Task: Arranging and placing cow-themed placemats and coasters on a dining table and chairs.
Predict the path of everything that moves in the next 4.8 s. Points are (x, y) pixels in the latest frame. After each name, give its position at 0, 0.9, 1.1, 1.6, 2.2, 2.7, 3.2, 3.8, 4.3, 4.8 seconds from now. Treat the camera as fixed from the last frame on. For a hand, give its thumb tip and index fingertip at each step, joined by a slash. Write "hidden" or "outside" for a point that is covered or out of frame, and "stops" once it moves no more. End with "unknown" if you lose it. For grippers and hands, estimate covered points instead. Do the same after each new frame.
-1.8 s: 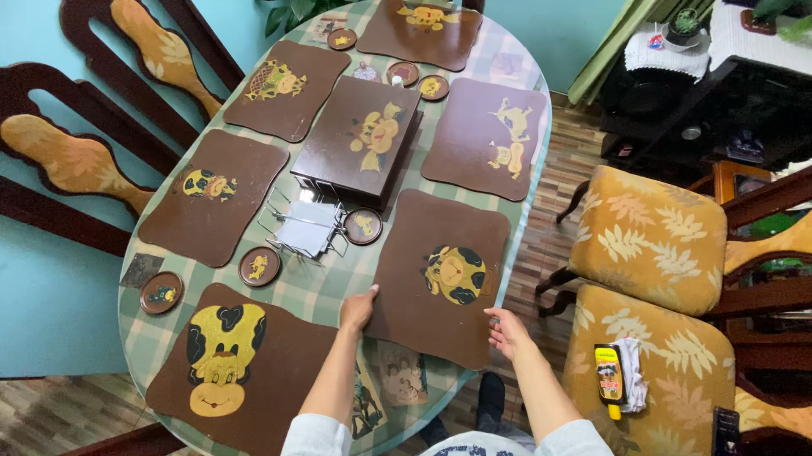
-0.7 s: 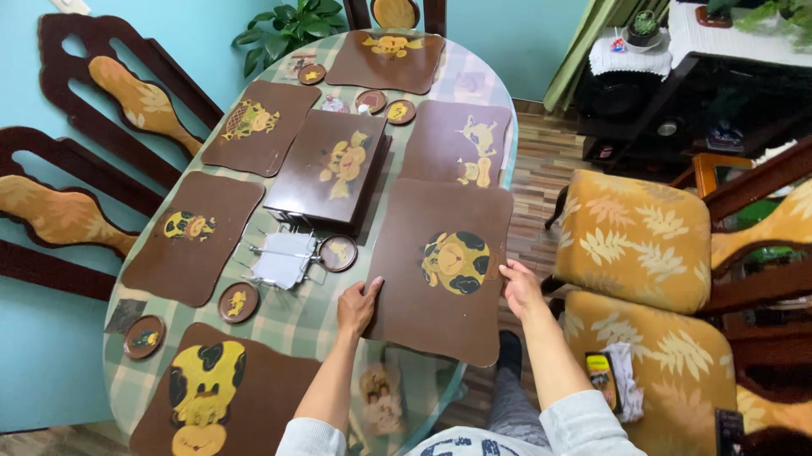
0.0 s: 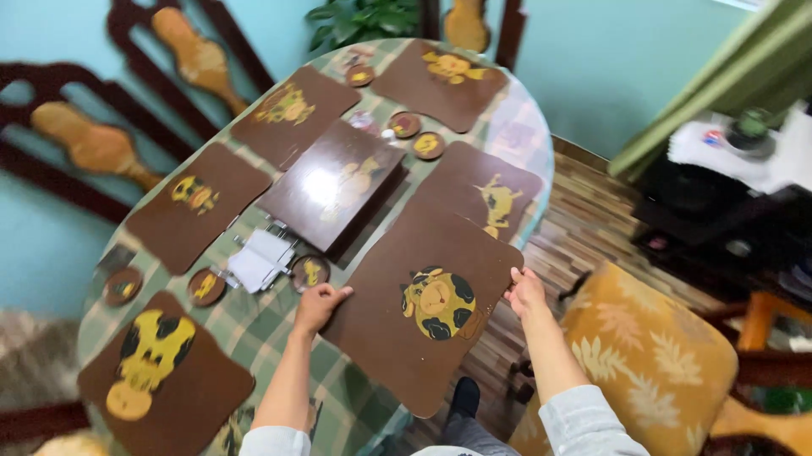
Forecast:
brown placemat with round spotted cow: (422, 301) (380, 326) (380, 324) (383, 324) (364, 318) stops
left hand: (349, 290)/(335, 304) (289, 351)/(278, 345) (289, 350)/(278, 343) (287, 348)/(285, 342) (338, 260)/(336, 259) (402, 222)/(397, 222) (405, 216)/(388, 214) (413, 213)/(391, 216) stops
right hand: (513, 266)/(509, 264) (451, 293)/(461, 280) (451, 290)/(460, 280) (453, 288)/(463, 278) (495, 258)/(499, 256) (537, 205)/(537, 205) (537, 171)/(545, 163) (545, 162)/(549, 163) (543, 163)/(545, 159) (559, 170)/(560, 165)

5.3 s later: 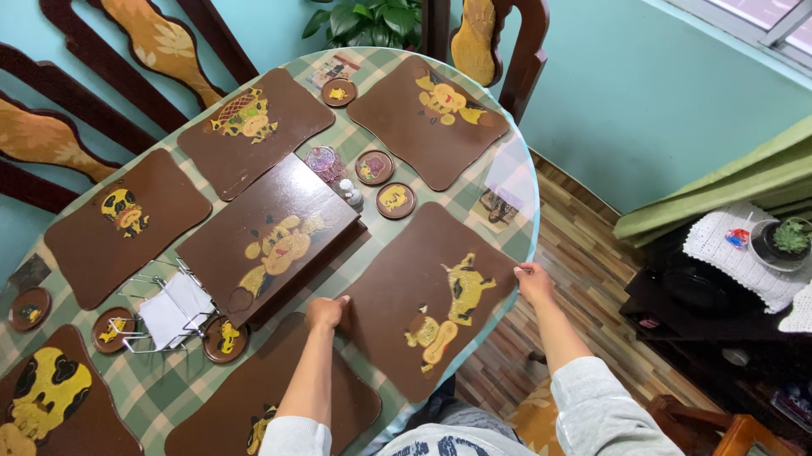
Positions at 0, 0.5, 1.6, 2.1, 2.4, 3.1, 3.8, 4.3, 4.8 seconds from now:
brown placemat with full-body yellow cow: (426, 298) (433, 310) (274, 445) outside outside outside outside stops
brown placemat with large cow face: (57, 403) (57, 403) (57, 403) (57, 403) (57, 403) (57, 403) (57, 403) (57, 403) (108, 410)
left hand: (348, 298)/(334, 303) (343, 311)/(332, 311) outside outside outside outside outside outside outside
right hand: (515, 268)/(520, 265) (528, 269)/(523, 271) (381, 405)/(388, 385) (351, 423)/(357, 399) (350, 417)/(357, 394) (339, 426)/(344, 404) (245, 387)/(251, 378) (133, 423)/(144, 410) (100, 424)/(122, 402)

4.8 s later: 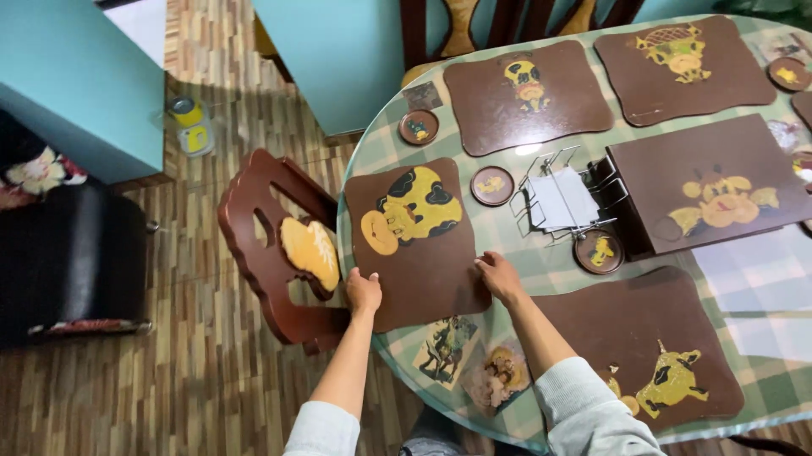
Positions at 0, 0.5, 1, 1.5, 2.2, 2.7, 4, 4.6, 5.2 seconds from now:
brown placemat with large cow face: (415, 244) (415, 251) (451, 233) (546, 289) (634, 304) (663, 348) (647, 360) (636, 360) (654, 364)
left hand: (375, 272)/(356, 267) (357, 262)/(357, 271) (371, 228)/(352, 230) (493, 194)/(472, 189) (555, 228)/(542, 242) (563, 307)/(547, 314) (551, 349)/(533, 350) (557, 332)/(525, 340) (575, 330)/(543, 338)
right hand: (477, 260)/(485, 252) (466, 258)/(469, 257) (518, 238)/(519, 239) (625, 279)/(619, 280) (705, 363)/(712, 367) (760, 371)/(761, 372) (728, 345)/(735, 337) (718, 341)/(721, 342) (727, 340)/(725, 340)

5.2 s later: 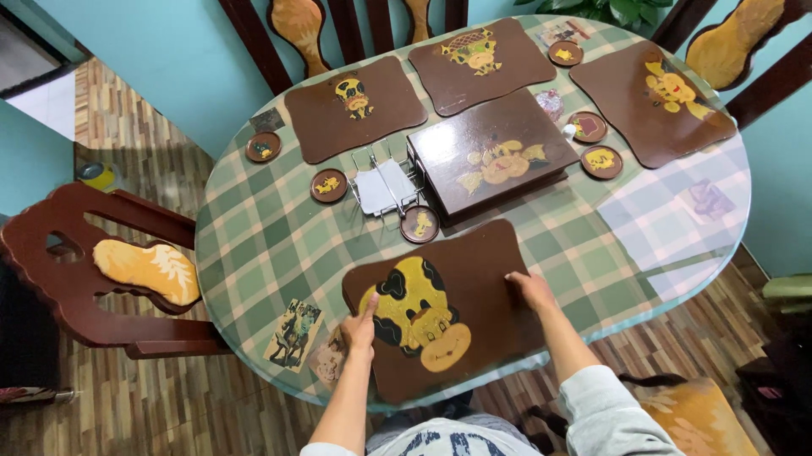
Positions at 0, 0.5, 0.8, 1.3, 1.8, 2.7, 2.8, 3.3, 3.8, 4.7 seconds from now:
brown placemat with large cow face: (444, 309) (435, 263) (439, 266) (440, 271) (444, 272) (463, 259) (470, 258) (521, 271) (583, 344) outside
left hand: (377, 295)/(367, 312) (362, 273)/(359, 266) (367, 278)/(364, 265) (377, 283)/(370, 267) (382, 306)/(378, 289) (399, 290)/(389, 268) (406, 287)/(396, 264) (452, 278)/(444, 247) (511, 309)/(516, 279) outside
right hand: (509, 275)/(517, 276) (519, 257)/(515, 237) (519, 261)/(518, 236) (522, 265)/(520, 243) (522, 275)/(517, 252) (542, 279)/(544, 261) (548, 280)/(550, 265) (603, 312)/(610, 304) (648, 431)/(655, 426) outside

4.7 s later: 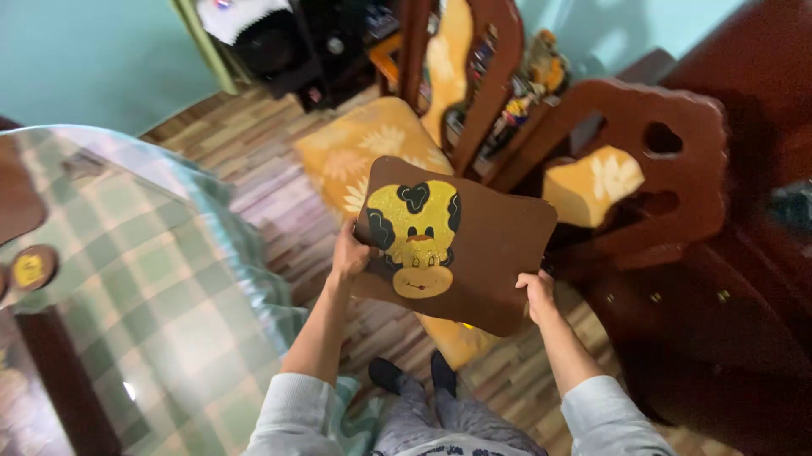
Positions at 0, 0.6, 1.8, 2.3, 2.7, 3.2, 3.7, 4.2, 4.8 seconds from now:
brown placemat with large cow face: (450, 247) (473, 246) (401, 164) (401, 168) (399, 170) (388, 150) (378, 160) stops
left hand: (381, 253)/(365, 219) (408, 235)/(397, 203) (354, 119)/(357, 98) (362, 122)/(363, 100) (361, 114)/(364, 99) (355, 114)/(361, 98) (308, 137)/(303, 113) (212, 203)/(196, 182) (82, 376)/(59, 371)
right hand: (519, 281)/(519, 269) (535, 287)/(538, 281) (418, 205)/(427, 213) (417, 207)/(424, 214) (419, 213)/(423, 218) (420, 199)/(429, 200) (394, 165)/(399, 162) (318, 160)/(320, 156) (168, 248)/(170, 245)

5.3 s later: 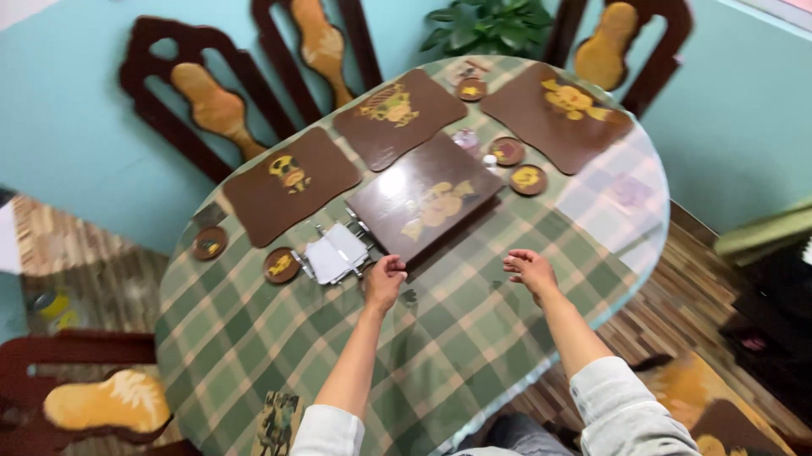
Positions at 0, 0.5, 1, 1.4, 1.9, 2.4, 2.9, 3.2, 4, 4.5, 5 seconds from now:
left hand: (404, 274)/(399, 257) (421, 251)/(414, 237) (449, 264)/(438, 251) (402, 304)/(390, 291) (332, 355)/(322, 338) (317, 393)/(304, 376) (249, 422)/(238, 403) outside/(112, 452) outside outside outside
right hand: (510, 257)/(509, 252) (524, 226)/(521, 223) (537, 219)/(533, 217) (497, 245)/(494, 242) (433, 287)/(431, 281) (425, 315)/(423, 308) (362, 339)/(363, 329) (252, 389)/(257, 369) (93, 405)/(104, 384) (62, 402)/(79, 377) outside

